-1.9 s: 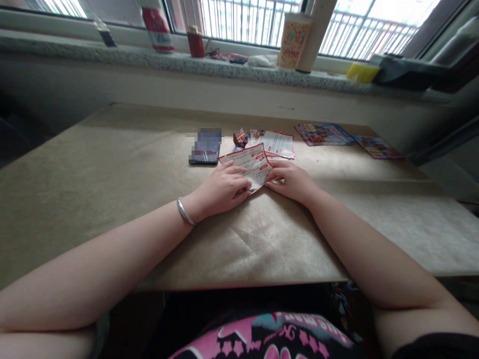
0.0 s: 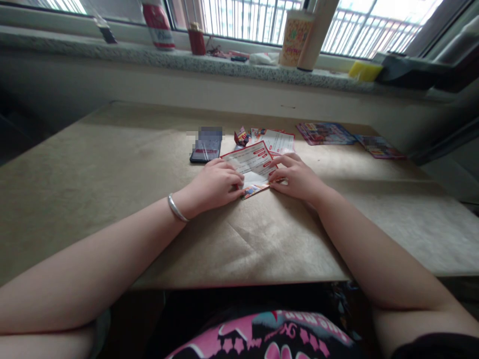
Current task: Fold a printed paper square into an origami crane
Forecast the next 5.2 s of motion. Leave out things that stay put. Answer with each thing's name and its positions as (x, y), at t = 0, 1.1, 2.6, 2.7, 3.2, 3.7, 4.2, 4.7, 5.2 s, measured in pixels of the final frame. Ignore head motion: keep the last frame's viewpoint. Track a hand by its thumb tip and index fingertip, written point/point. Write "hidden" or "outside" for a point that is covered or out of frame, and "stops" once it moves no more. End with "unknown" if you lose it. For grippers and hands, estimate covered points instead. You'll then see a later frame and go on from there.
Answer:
red-bordered printed paper square: (251, 168) (254, 169) (255, 166) (257, 168) (256, 170) (256, 170) (259, 168) (263, 171) (264, 171)
left hand: (244, 191)/(242, 189) (245, 192)/(250, 192) (243, 186)/(239, 181) (244, 190)/(242, 178) (238, 183)/(239, 173) (237, 181)/(238, 172) (240, 183)/(247, 179) (246, 187)/(252, 187) (242, 191)/(252, 187)
right hand: (271, 185)/(270, 185) (276, 183)/(274, 170) (276, 178)/(279, 180) (277, 179)/(277, 175) (276, 178)/(276, 169) (272, 191)/(268, 179) (276, 191)/(267, 187) (271, 194)/(271, 197) (269, 187)/(273, 191)

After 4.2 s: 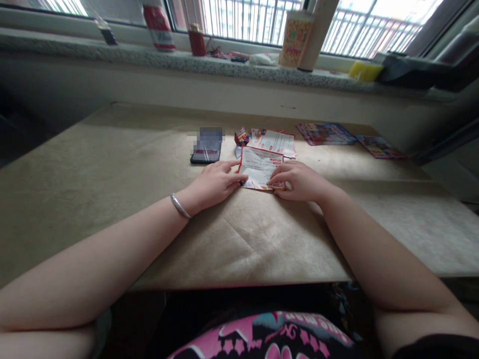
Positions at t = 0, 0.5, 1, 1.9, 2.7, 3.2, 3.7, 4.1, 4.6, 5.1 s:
left hand: (240, 183)/(247, 179) (246, 188)/(253, 188) (243, 191)/(252, 187) (244, 190)/(254, 185) (248, 196)/(257, 182) (249, 195)/(257, 185) (249, 194)/(257, 184) stops
right hand: (277, 191)/(268, 187) (271, 194)/(272, 198) (269, 187)/(273, 191) (271, 178)/(272, 179) (276, 180)/(279, 183) (269, 181)/(274, 184) (269, 181)/(274, 183) (269, 181)/(274, 183) (273, 180)/(278, 183) (273, 180)/(278, 183)

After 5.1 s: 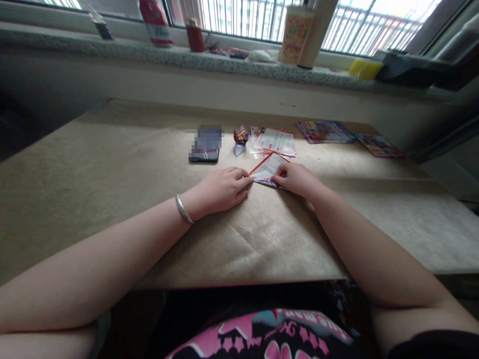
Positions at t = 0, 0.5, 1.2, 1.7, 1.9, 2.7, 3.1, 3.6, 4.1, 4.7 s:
red-bordered printed paper square: (268, 171) (268, 170) (267, 170) (263, 167) (262, 168) (263, 163) (262, 161) (266, 163) (269, 163) (265, 160)
left hand: (248, 192)/(254, 181) (248, 192)/(254, 180) (243, 185)/(243, 184) (244, 183)/(247, 181) (250, 190)/(254, 185) (251, 190)/(254, 182) (253, 194)/(255, 183) (255, 192)/(259, 182) stops
right hand: (272, 179)/(277, 182) (273, 179)/(278, 182) (273, 179)/(278, 182) (268, 177)/(272, 179) (266, 177)/(270, 179) (259, 183)/(256, 185) (262, 181)/(257, 183) (287, 180)/(280, 183) (298, 177)/(292, 181) (278, 164)/(275, 164)

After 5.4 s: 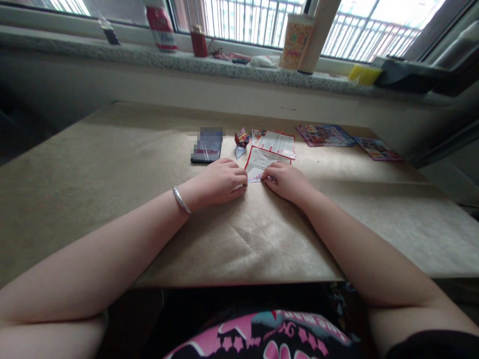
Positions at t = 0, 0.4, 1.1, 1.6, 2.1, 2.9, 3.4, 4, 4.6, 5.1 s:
left hand: (246, 188)/(246, 187) (235, 183)/(238, 188) (245, 188)/(246, 185) (244, 190)/(247, 186) (237, 188)/(238, 188) (237, 185)/(234, 188) (237, 184)/(235, 188) (239, 187)/(249, 170) (241, 190)/(248, 177) (241, 190)/(249, 178)
right hand: (266, 180)/(263, 182) (266, 180)/(264, 181) (265, 184)/(255, 183) (281, 181)/(272, 184) (291, 177)/(285, 184) (298, 176)/(293, 181) (274, 177)/(272, 163) (274, 181)/(267, 157) (278, 177)/(269, 178) (281, 183)/(273, 186)

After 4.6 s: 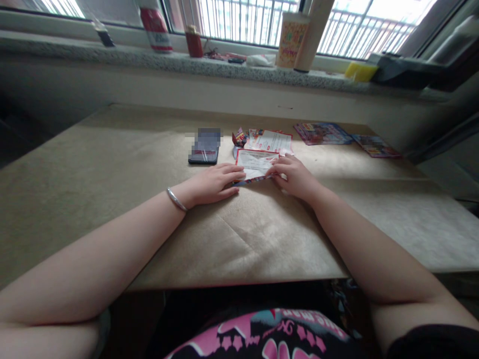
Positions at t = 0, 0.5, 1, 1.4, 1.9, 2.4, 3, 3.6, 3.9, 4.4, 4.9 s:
red-bordered printed paper square: (257, 167) (258, 168) (257, 168) (257, 168) (256, 171) (255, 173) (256, 175) (259, 180) (258, 180) (254, 175) (254, 175)
left hand: (239, 190)/(246, 177) (239, 190)/(248, 178) (239, 190)/(248, 180) (240, 190)/(249, 182) (241, 194)/(250, 179) (239, 187)/(245, 185) (239, 191)/(246, 183) (240, 188)/(246, 182) (243, 198)/(247, 181) (244, 202)/(245, 181) (241, 186)/(239, 188)
right hand: (276, 176)/(267, 177) (280, 182)/(271, 185) (272, 186)/(265, 184) (268, 182)/(265, 184) (269, 184)/(263, 187) (268, 180)/(265, 176) (270, 179)/(275, 180) (269, 193)/(267, 177) (269, 201)/(264, 173) (271, 189)/(269, 192) (279, 189)/(275, 192)

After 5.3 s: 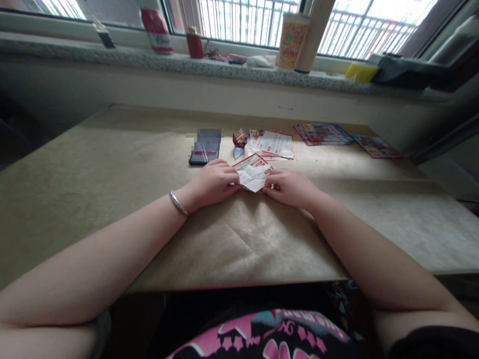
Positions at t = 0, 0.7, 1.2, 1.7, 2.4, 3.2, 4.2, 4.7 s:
left hand: (241, 187)/(236, 188) (242, 179)/(233, 181) (244, 179)/(243, 177) (246, 180)/(244, 183) (247, 182)/(245, 181) (244, 181)/(245, 175) (243, 182)/(240, 185) (237, 171)/(234, 174)
right hand: (265, 190)/(267, 193) (265, 181)/(271, 186) (265, 182)/(272, 187) (262, 182)/(265, 187) (262, 184)/(270, 189) (266, 182)/(267, 182) (268, 175)/(268, 177) (269, 174)/(270, 179)

